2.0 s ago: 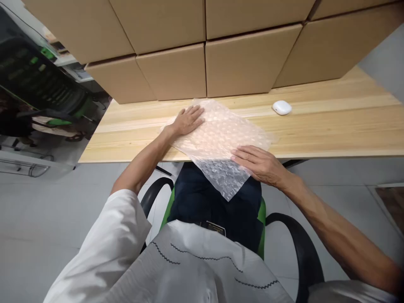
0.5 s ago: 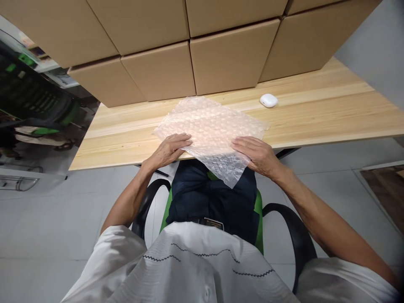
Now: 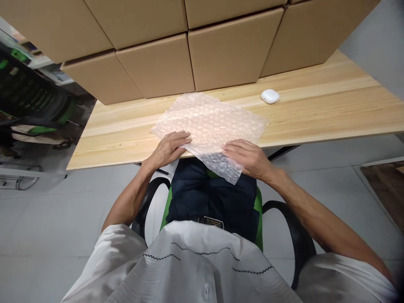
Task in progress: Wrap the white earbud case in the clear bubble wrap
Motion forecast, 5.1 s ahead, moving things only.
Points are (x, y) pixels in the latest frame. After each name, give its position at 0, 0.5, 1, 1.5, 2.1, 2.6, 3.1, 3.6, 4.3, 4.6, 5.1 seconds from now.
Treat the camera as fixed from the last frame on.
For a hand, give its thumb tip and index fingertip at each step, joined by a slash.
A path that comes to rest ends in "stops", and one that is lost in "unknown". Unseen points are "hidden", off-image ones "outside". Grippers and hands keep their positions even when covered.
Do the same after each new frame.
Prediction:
clear bubble wrap sheet: (210, 131) (207, 117) (208, 118) (209, 118) (206, 117) (208, 114) (207, 114) (210, 116) (205, 120) stops
left hand: (186, 148)/(192, 142) (182, 131)/(174, 137) (189, 131)/(184, 136) (188, 131)/(182, 133) (223, 146)/(221, 139) (215, 146)/(215, 141) (211, 145)/(210, 141) (197, 130)/(199, 123) (186, 132)/(187, 133) (179, 136)/(178, 134) (173, 133)/(173, 134)
right hand: (228, 159)/(220, 155) (233, 136)/(233, 142) (235, 130)/(238, 141) (236, 132)/(241, 141) (237, 133)/(238, 140) (233, 140)/(232, 125) (232, 148)/(231, 133) (232, 147)/(228, 136) stops

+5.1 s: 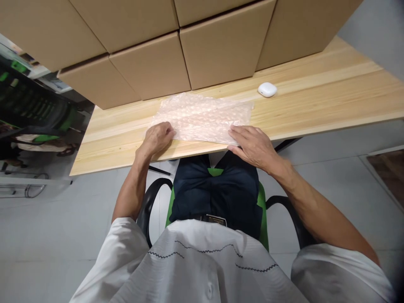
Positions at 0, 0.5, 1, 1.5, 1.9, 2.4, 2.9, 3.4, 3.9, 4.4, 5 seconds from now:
clear bubble wrap sheet: (202, 118) (199, 117) (201, 119) (202, 135) (205, 128) (209, 132) (217, 117) (214, 116) (216, 114) (216, 110) (219, 106)
left hand: (171, 133)/(171, 135) (219, 144)/(222, 137) (200, 146)/(207, 147) (180, 151)/(177, 158) (185, 135)/(185, 141) (185, 156)/(185, 152) (180, 125)/(186, 127) (181, 148)/(186, 139) (182, 150)/(186, 138) (178, 136)/(167, 146) (176, 139)/(168, 143)
right hand: (229, 145)/(226, 132) (228, 143)/(225, 133) (231, 142)/(223, 138) (231, 153)/(214, 141) (219, 145)/(212, 149) (219, 155)/(217, 164) (205, 141)/(203, 143) (212, 142)/(211, 143) (209, 134)/(211, 138) (206, 126)/(210, 130) (204, 119)/(209, 121)

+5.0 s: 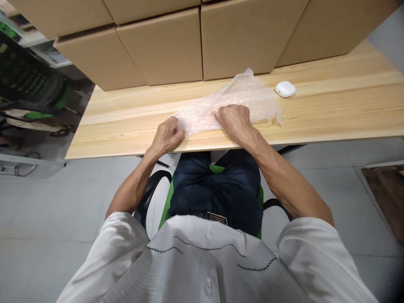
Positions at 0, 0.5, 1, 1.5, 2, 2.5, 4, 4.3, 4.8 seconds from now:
left hand: (182, 131)/(174, 134) (180, 129)/(173, 133) (180, 128)/(171, 132) (177, 129)/(170, 133) (177, 129)/(171, 133) (177, 129)/(171, 132) (202, 135)/(197, 116) (204, 140)/(198, 121) (206, 140)/(200, 119)
right hand: (214, 113)/(218, 116) (212, 109)/(217, 111) (202, 119)/(205, 120) (205, 121)/(207, 124) (206, 122)/(208, 126) (207, 115)/(206, 119) (203, 114)/(203, 114) stops

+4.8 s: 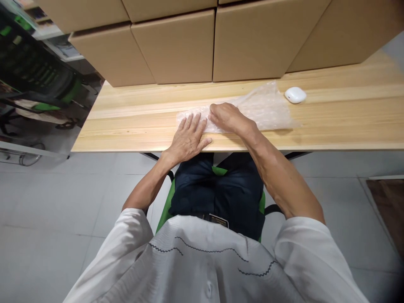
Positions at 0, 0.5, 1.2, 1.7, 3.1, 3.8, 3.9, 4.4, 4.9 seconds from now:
clear bubble wrap sheet: (243, 108) (245, 109) (243, 111) (241, 113) (245, 113) (242, 114) (243, 113) (247, 112) (250, 115)
left hand: (212, 141)/(207, 120) (214, 142)/(209, 121) (214, 142)/(208, 119) (215, 141)/(207, 118) (203, 121)/(207, 119) (206, 115)/(203, 115) stops
right hand: (211, 116)/(211, 116) (211, 115)/(211, 116) (223, 111)/(220, 114) (229, 116)/(224, 121) (230, 120)/(226, 123) (229, 114)/(224, 119) (226, 113)/(221, 117) (214, 119)/(213, 122) (216, 118)/(215, 121)

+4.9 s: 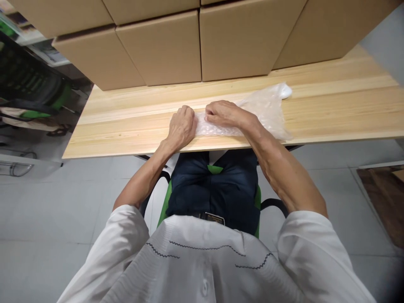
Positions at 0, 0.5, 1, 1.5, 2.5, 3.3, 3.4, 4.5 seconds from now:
clear bubble wrap sheet: (240, 113) (241, 116) (241, 119) (240, 118) (239, 122) (228, 122) (226, 123) (235, 120)
white earbud case: (283, 91) (283, 91) (283, 91) (283, 91) (277, 89) (244, 118) (239, 117) (217, 124)
left hand: (196, 116)/(194, 118) (187, 114)/(183, 107) (206, 133)/(202, 116) (204, 132)/(196, 114) (202, 130)/(193, 113) (203, 131)/(194, 114) stops
right hand: (207, 118)/(207, 121) (208, 117)/(206, 120) (209, 117)/(209, 120) (211, 114)/(210, 117) (276, 91)/(270, 91) (245, 125)/(236, 116) (246, 121)/(235, 114) (226, 125)/(224, 123)

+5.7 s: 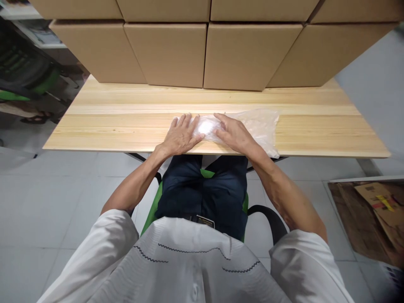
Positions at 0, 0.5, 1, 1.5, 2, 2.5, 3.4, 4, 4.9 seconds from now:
white earbud case: (207, 126) (205, 126) (201, 128) (201, 128) (202, 127) (203, 130) (202, 138) stops
left hand: (203, 135)/(197, 116) (202, 135)/(198, 117) (203, 136)/(199, 117) (203, 137)/(199, 118) (204, 137)/(199, 117) (200, 146)/(194, 125) (191, 154)/(191, 145) (189, 152)/(191, 143) (187, 139)/(187, 143)
right hand: (215, 131)/(210, 116) (216, 122)/(211, 110) (211, 122)/(206, 113) (221, 125)/(212, 114) (207, 135)/(203, 124) (214, 135)/(204, 126) (202, 153)/(199, 133) (206, 148)/(202, 130) (202, 147)/(201, 134)

